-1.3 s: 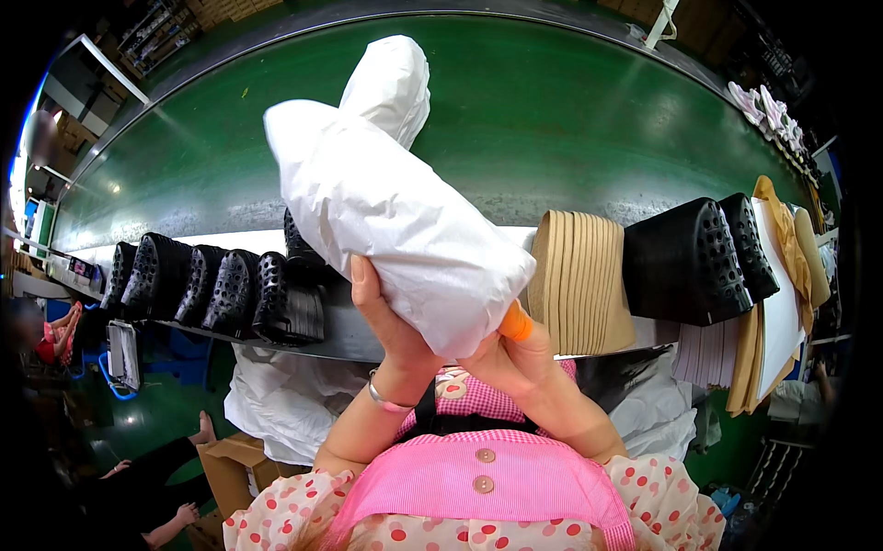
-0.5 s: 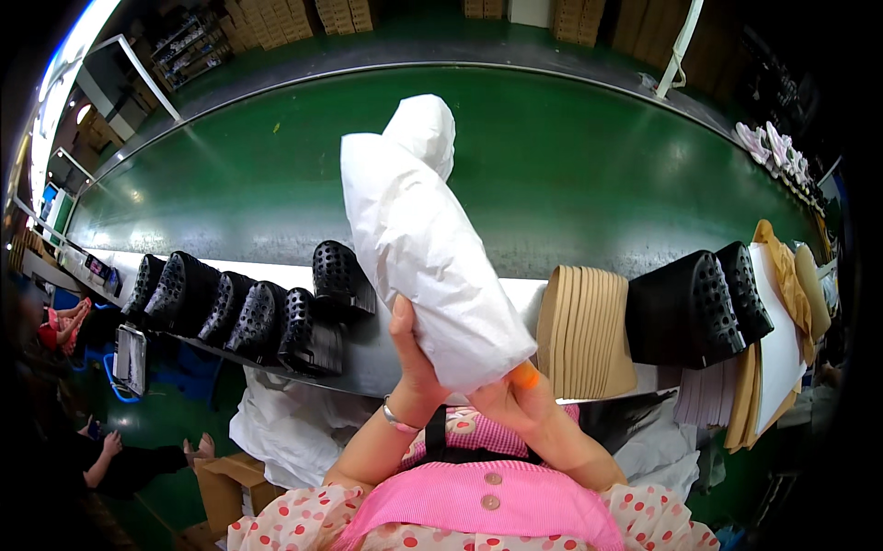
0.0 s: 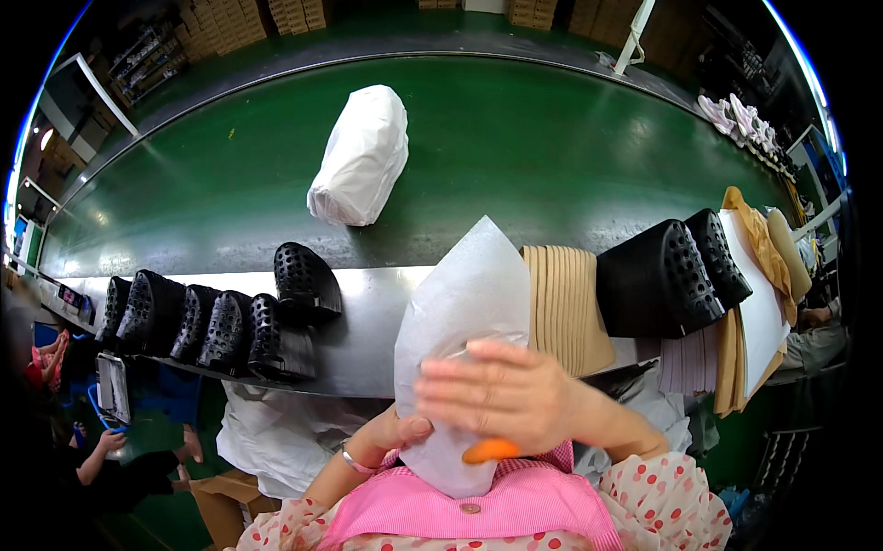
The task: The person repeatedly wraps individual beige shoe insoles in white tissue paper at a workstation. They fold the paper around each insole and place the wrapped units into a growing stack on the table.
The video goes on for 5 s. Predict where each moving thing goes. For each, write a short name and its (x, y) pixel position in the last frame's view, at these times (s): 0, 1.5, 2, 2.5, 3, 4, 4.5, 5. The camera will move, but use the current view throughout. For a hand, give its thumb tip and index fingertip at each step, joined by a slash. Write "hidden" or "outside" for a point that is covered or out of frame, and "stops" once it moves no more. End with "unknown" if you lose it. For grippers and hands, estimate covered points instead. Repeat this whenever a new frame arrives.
insole wrapped in white tissue: (464, 344) (461, 399) (455, 377) (354, 152) (368, 148) (364, 146) hidden hidden
stack of white wrapped insoles: (360, 156) (360, 156) (360, 156) hidden hidden (392, 132) (431, 172) (431, 185)
right hand: (464, 445)/(434, 399) (443, 288)/(483, 319) (445, 257)/(454, 286) (354, 69)/(363, 88) (360, 88)/(372, 101) (348, 155)/(400, 124) (481, 159)/(480, 154) (490, 178)/(498, 165)

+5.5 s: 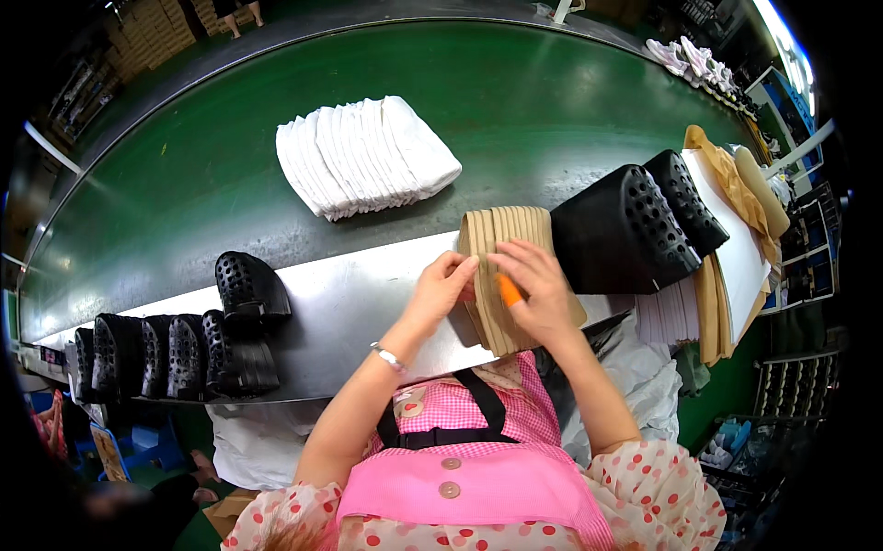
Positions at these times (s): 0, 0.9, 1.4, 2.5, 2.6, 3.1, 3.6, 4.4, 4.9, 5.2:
beige insole: (473, 282) (445, 288) (399, 317) (425, 233) (367, 206) (295, 194) (221, 184) (273, 166) (305, 156) (284, 161)
white tissue paper sheet: hidden hidden hidden (461, 327) (415, 315) (356, 361) (324, 427) (306, 278) (301, 301) (298, 292)
left hand: (469, 254)/(472, 266) (433, 280)/(434, 266) (342, 319)/(365, 280) (402, 284)/(421, 269) (357, 277)/(378, 259) (337, 289)/(357, 266) (188, 217)/(202, 189) (277, 280)/(292, 256) (291, 276)/(306, 252) (288, 279)/(303, 255)
right hand: (509, 282)/(496, 254) (472, 291)/(473, 254) (664, 278)/(674, 260) (397, 452)/(379, 442) (387, 445)/(373, 434) (318, 271)/(298, 230) (362, 471)/(329, 470) (362, 214)/(372, 168) (328, 277)/(288, 212) (335, 303)/(315, 205)

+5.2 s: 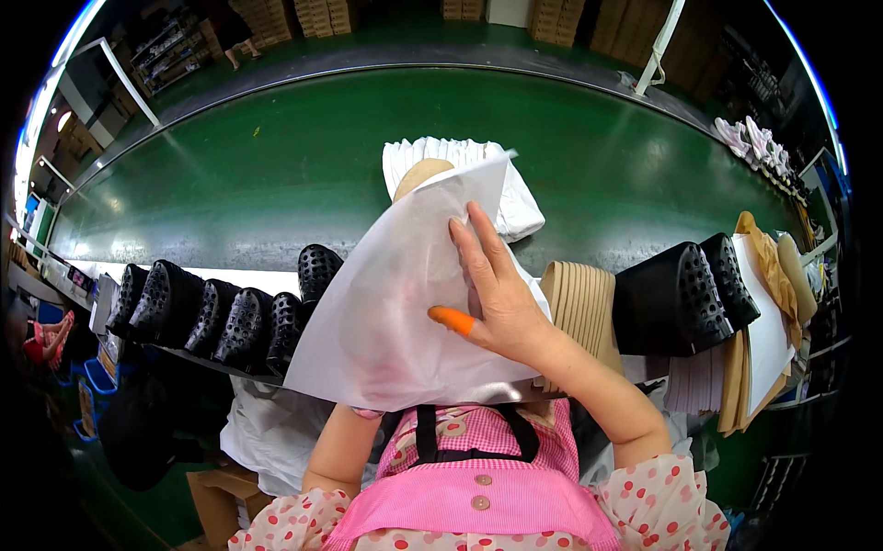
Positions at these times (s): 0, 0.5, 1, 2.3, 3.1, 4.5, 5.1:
beige insole: (424, 179) (435, 204) (449, 215) (448, 276) (427, 282) (429, 326) (409, 276)
white tissue paper sheet: (414, 296) (418, 318) (434, 323) (448, 294) (436, 282) (431, 332) (409, 276)
left hand: (400, 283)/(419, 266) (412, 300)/(430, 283) (323, 271)/(311, 243) (381, 255)/(376, 248) (398, 296)/(397, 300) (359, 329)/(451, 286) (397, 307)/(398, 268)
right hand: (439, 315)/(454, 225) (452, 335)/(479, 248) (461, 341)/(497, 268) (460, 335)/(501, 251) (392, 383)/(389, 320) (487, 330)/(437, 331) (432, 363)/(461, 267)

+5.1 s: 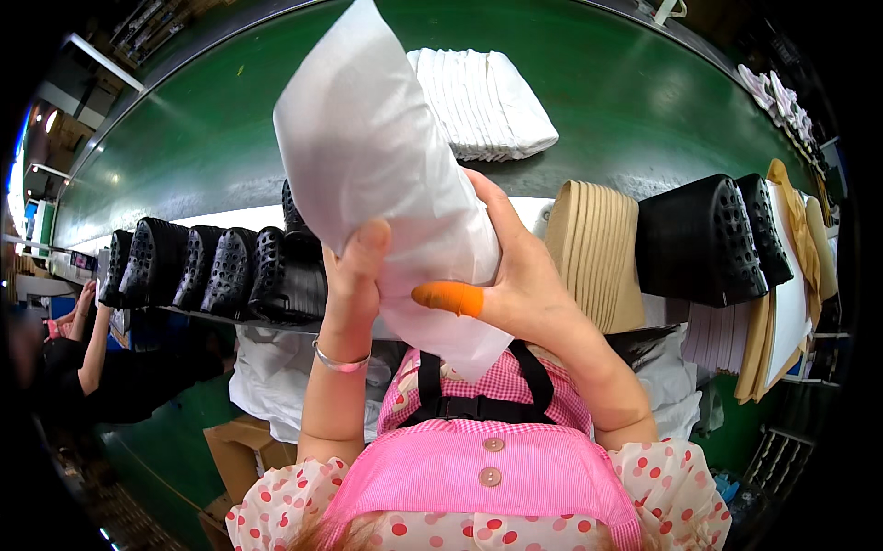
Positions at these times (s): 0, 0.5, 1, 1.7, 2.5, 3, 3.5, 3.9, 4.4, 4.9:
beige insole: (390, 193) (390, 190) (403, 201) (354, 189) (349, 207) (354, 224) (435, 277) (475, 353) (481, 368) (485, 294)
white tissue paper sheet: (390, 193) (390, 190) (403, 201) (354, 189) (349, 207) (354, 224) (435, 277) (475, 353) (481, 368) (485, 294)
left hand: (374, 231)/(382, 186) (339, 167)/(359, 143) (320, 169)/(356, 144) (266, 202)/(315, 145) (270, 246)/(376, 161) (266, 276)/(408, 198) (381, 290)/(458, 254) (434, 339)/(506, 310) (498, 277)/(473, 212) (434, 257)/(453, 232)
right hand: (421, 301)/(457, 181) (433, 296)/(456, 217) (454, 271)/(485, 205) (455, 276)/(454, 234) (506, 286)/(450, 258) (513, 282)/(471, 265) (543, 294)/(545, 244) (501, 245)/(488, 224) (487, 207)/(464, 177) (521, 127)/(488, 139)

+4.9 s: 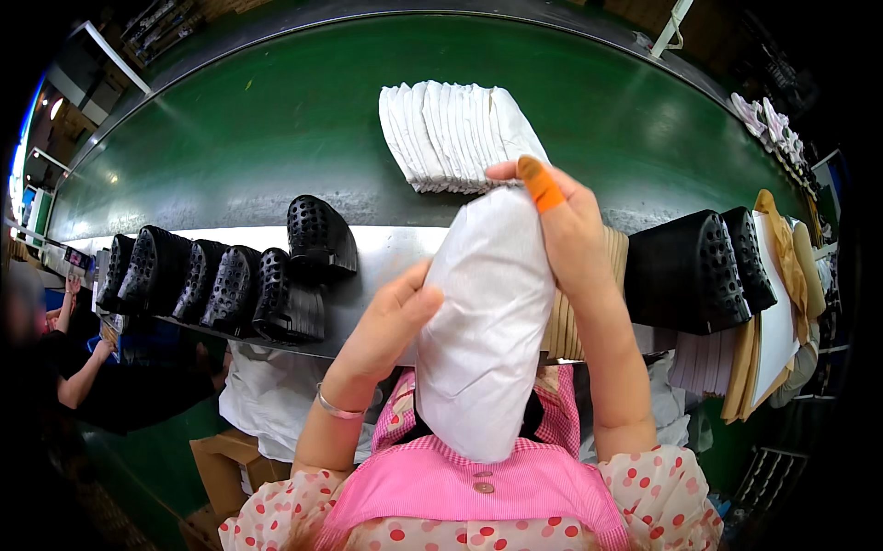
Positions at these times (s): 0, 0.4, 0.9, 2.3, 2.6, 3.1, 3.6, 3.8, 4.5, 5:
stack of white wrapped insoles: (459, 136) (457, 132) (449, 146) (419, 125) stops
beige insole: (486, 324) (326, 188) (378, 143) hidden hidden hidden hidden hidden hidden hidden
white tissue paper sheet: (486, 324) (326, 188) (378, 143) hidden hidden hidden hidden hidden hidden hidden
beige insole: hidden hidden hidden (521, 277) (447, 246) (518, 283) (567, 340) hidden hidden hidden
white tissue paper sheet: hidden hidden hidden hidden hidden (769, 303) (764, 354) (643, 336) (546, 318) (499, 282)
left hand: (440, 288)/(456, 265) (288, 169)/(317, 165) (379, 124)/(383, 136) (506, 254)/(502, 266) (393, 234)/(409, 225) (497, 243)/(518, 240) (587, 268)/(602, 267) unknown
right hand: (524, 171)/(493, 180) (517, 124)/(505, 104) (525, 152)/(534, 147) (563, 262)/(566, 248) (643, 278)/(657, 260) (763, 296)/(763, 297) (728, 366)/(737, 367) (542, 406)/(555, 405) (632, 281)/(652, 231) (553, 197)/(635, 111)

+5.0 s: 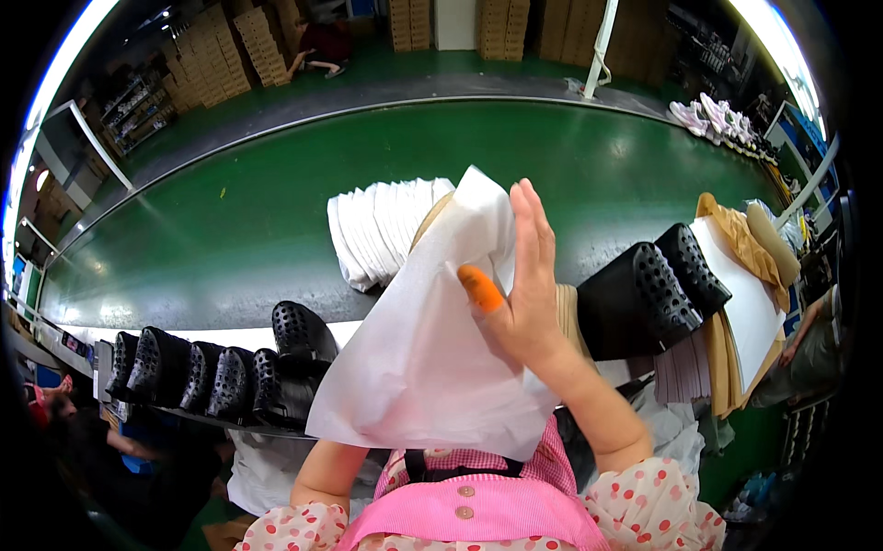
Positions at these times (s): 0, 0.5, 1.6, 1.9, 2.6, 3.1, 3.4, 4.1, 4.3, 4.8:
beige insole: hidden hidden hidden hidden (422, 255) (461, 181) (449, 220) (423, 304) (427, 304) (411, 303)
white tissue paper sheet: (435, 337) (439, 338) (456, 331) (457, 336) (446, 345) (450, 316) (447, 303) (431, 328) (434, 328) (416, 315)
right hand: (463, 273)/(513, 195) (417, 306)/(459, 212) (462, 312)/(447, 286) (453, 332)/(438, 314) (446, 340)/(477, 243) (460, 300)/(502, 227) (439, 292)/(499, 222) (483, 298)/(454, 286) (483, 321)/(444, 324) (472, 344)/(448, 326)

